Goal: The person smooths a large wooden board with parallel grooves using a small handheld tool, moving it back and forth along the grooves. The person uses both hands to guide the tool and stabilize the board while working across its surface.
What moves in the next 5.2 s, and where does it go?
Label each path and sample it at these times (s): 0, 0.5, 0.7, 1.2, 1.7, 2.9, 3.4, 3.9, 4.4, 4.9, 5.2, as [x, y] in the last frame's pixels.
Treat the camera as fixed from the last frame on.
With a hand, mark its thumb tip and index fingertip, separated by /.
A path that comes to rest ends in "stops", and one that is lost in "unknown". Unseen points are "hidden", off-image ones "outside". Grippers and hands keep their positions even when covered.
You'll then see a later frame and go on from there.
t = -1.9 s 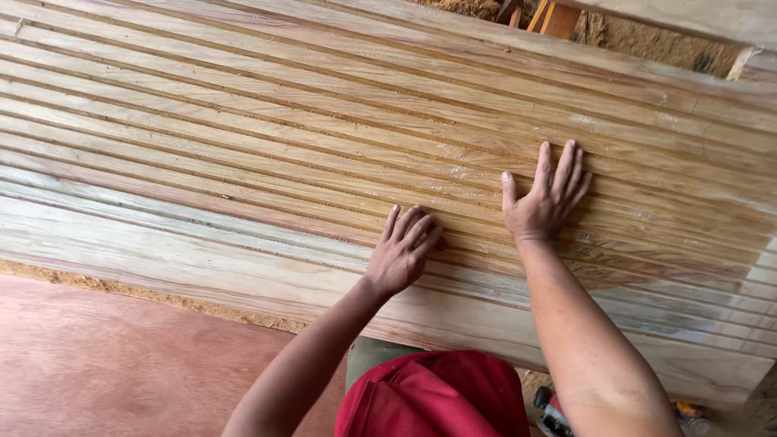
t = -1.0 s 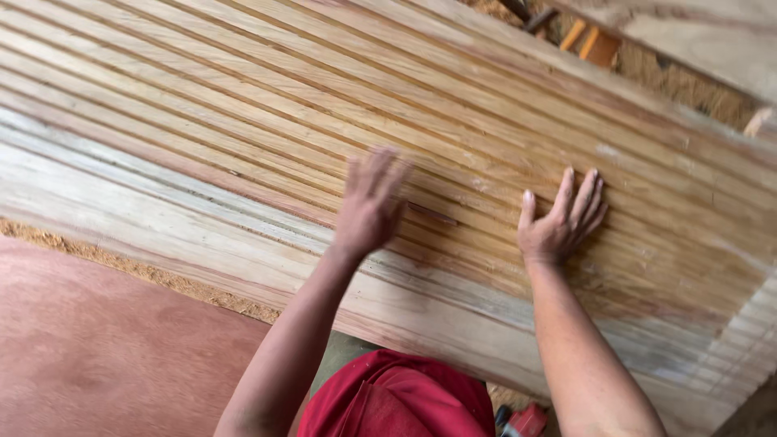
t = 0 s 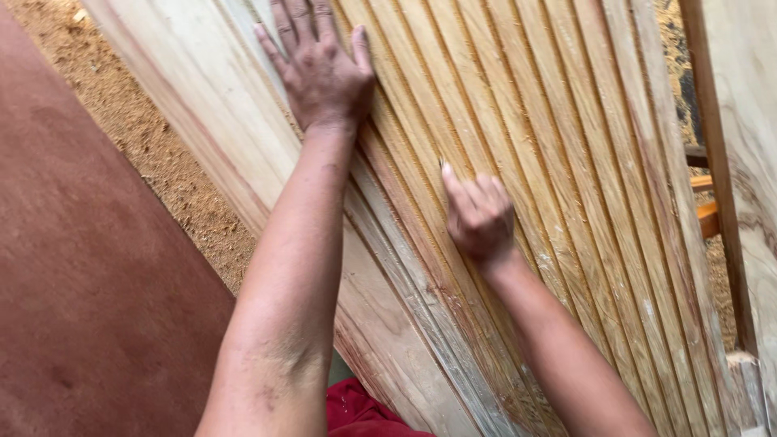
small dark stick-shaped sanding tool: [443, 166] [441, 156] [408, 90] [387, 34] [381, 33] [429, 116] [424, 104] [443, 151] [449, 161] [463, 200] [436, 148]
left hand: [355, 25]/outside [357, 38]/outside [356, 40]/outside [358, 41]/outside [355, 46]/outside [360, 48]/outside [359, 46]/outside [361, 47]/outside [361, 47]/outside [365, 49]/outside [366, 52]/outside
right hand: [451, 183]/[447, 166] [451, 160]/[448, 141] [421, 107]/[414, 85] [397, 53]/[387, 27] [395, 42]/[378, 11] [438, 117]/[429, 87] [434, 114]/[425, 89] [466, 178]/[462, 158] [466, 188]/[460, 169] [485, 218]/[476, 199] [466, 173]/[451, 146]

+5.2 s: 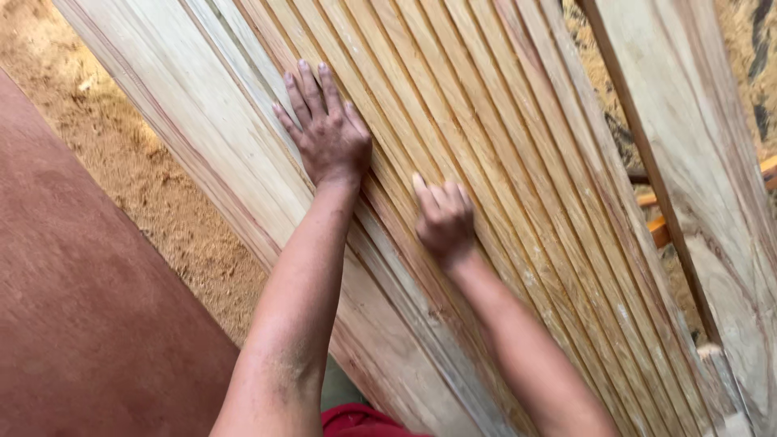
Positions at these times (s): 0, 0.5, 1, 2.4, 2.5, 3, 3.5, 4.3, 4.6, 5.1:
small dark stick-shaped sanding tool: [415, 183] [451, 240] [486, 295] [451, 226] [476, 268] [427, 185] [416, 151] [374, 84] [504, 278] [586, 370]
left hand: [345, 104]/[317, 64] [346, 104]/[316, 62] [342, 99]/[317, 58] [384, 133]/[348, 94] [385, 132]/[350, 94] [385, 135]/[347, 98] [382, 142]/[353, 105] [378, 141]/[355, 103] [394, 142]/[373, 103] [397, 136]/[378, 97]
right hand: [439, 202]/[423, 179] [425, 179]/[409, 156] [492, 301]/[486, 287] [458, 233]/[460, 238] [482, 267]/[485, 270] [434, 192]/[437, 199] [421, 160]/[428, 164] [384, 92]/[391, 96] [507, 279]/[512, 287] [592, 377]/[596, 378]

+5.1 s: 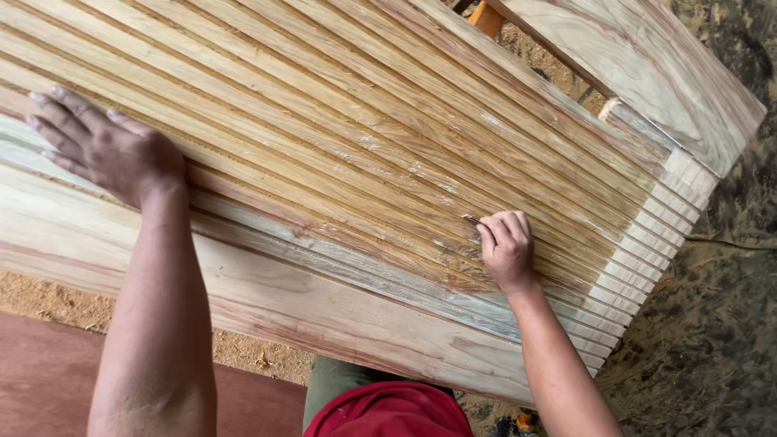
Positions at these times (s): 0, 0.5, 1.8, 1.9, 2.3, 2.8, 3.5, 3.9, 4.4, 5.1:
small dark stick-shaped sanding tool: [472, 221] [395, 182] [545, 252] [524, 241] [526, 235] [527, 239] [506, 223] [477, 214] [466, 209] [394, 167]
left hand: [98, 112]/[42, 82] [119, 114]/[61, 96] [314, 167]/[265, 153] [316, 166]/[265, 151] [321, 168]/[271, 152] stops
right hand: [480, 224]/[483, 223] [399, 185]/[408, 186] [542, 246]/[550, 254] [534, 246]/[541, 253] [533, 242]/[538, 249] [532, 241]/[536, 251] [510, 222]/[516, 231] [473, 210]/[479, 216] [467, 207]/[468, 209] [409, 172]/[407, 174]

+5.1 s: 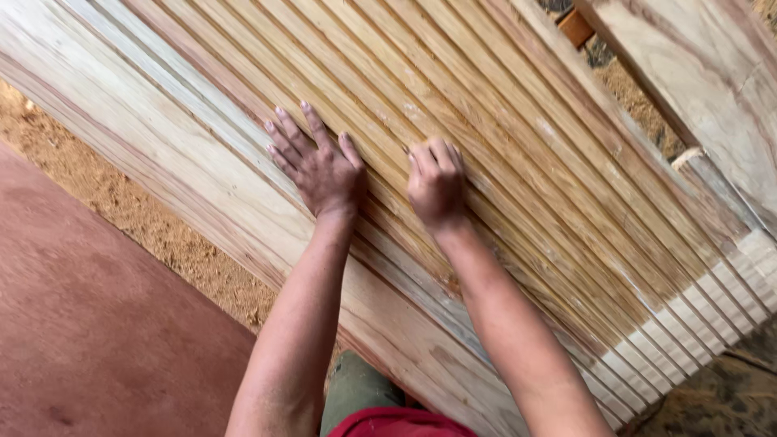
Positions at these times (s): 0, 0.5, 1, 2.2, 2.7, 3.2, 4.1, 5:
small dark stick-shaped sanding tool: [407, 152] [426, 164] [468, 199] [548, 263] [491, 222] [423, 174] [315, 85] [459, 167]
left hand: [342, 133]/[301, 103] [345, 133]/[304, 103] [349, 137]/[307, 107] [360, 139]/[319, 111] [353, 139]/[314, 110] [348, 135]/[306, 105] [350, 142]/[309, 111] [355, 149]/[320, 118]
right hand: [420, 160]/[418, 162] [427, 168]/[425, 171] [462, 202]/[458, 204] [521, 255]/[520, 256] [478, 206]/[471, 210] [437, 171]/[438, 176] [379, 124]/[380, 125] [560, 211]/[610, 189]

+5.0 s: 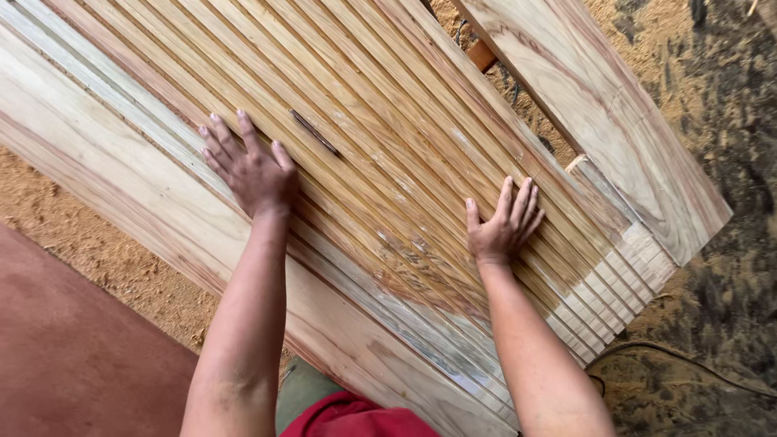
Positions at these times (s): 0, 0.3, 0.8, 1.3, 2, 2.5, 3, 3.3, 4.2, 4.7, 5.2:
small dark stick-shaped sanding tool: [317, 134] [317, 134] [317, 134] [317, 134] [317, 134] [317, 134] [292, 139] [277, 132] [255, 111] [237, 101] [234, 93]
left hand: [274, 142]/[237, 112] [283, 142]/[248, 116] [286, 137]/[247, 113] [316, 162]/[275, 143] [304, 147]/[265, 126] [302, 157]/[268, 133] [302, 156]/[267, 132] [304, 156]/[269, 133] stops
right hand: [472, 198]/[514, 178] [474, 195]/[519, 174] [471, 187]/[514, 165] [452, 187]/[493, 164] [448, 173]/[489, 148] [297, 110]/[300, 77] [363, 162]/[353, 153] [359, 157]/[347, 147] [333, 132]/[330, 115] [322, 117]/[315, 105] [322, 112]/[315, 101]

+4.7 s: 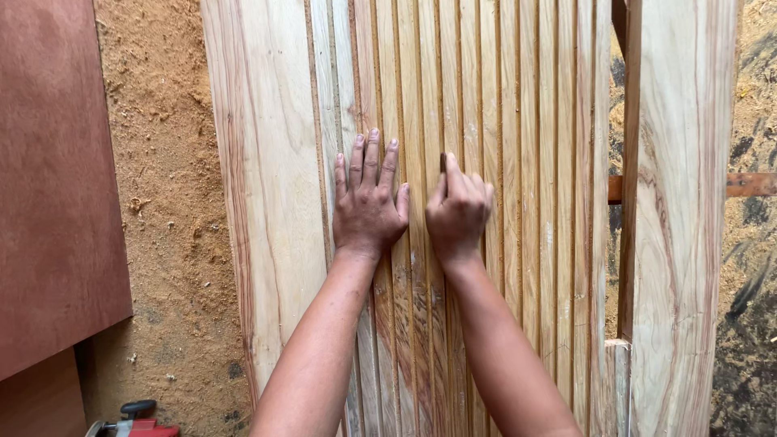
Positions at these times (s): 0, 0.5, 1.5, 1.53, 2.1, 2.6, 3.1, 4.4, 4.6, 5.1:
small dark stick-shaped sanding tool: [443, 166] [444, 157] [448, 152] [449, 166] [450, 145] [453, 148] [451, 158] [460, 138] [459, 97] [454, 150]
right hand: [445, 172]/[447, 155] [448, 168]/[448, 150] [449, 160]/[452, 145] [450, 169]/[453, 153] [454, 149]/[454, 131] [455, 150]/[450, 144] [456, 161]/[452, 147] [465, 134]/[467, 118] [461, 113]/[462, 99] [457, 143]/[460, 124]

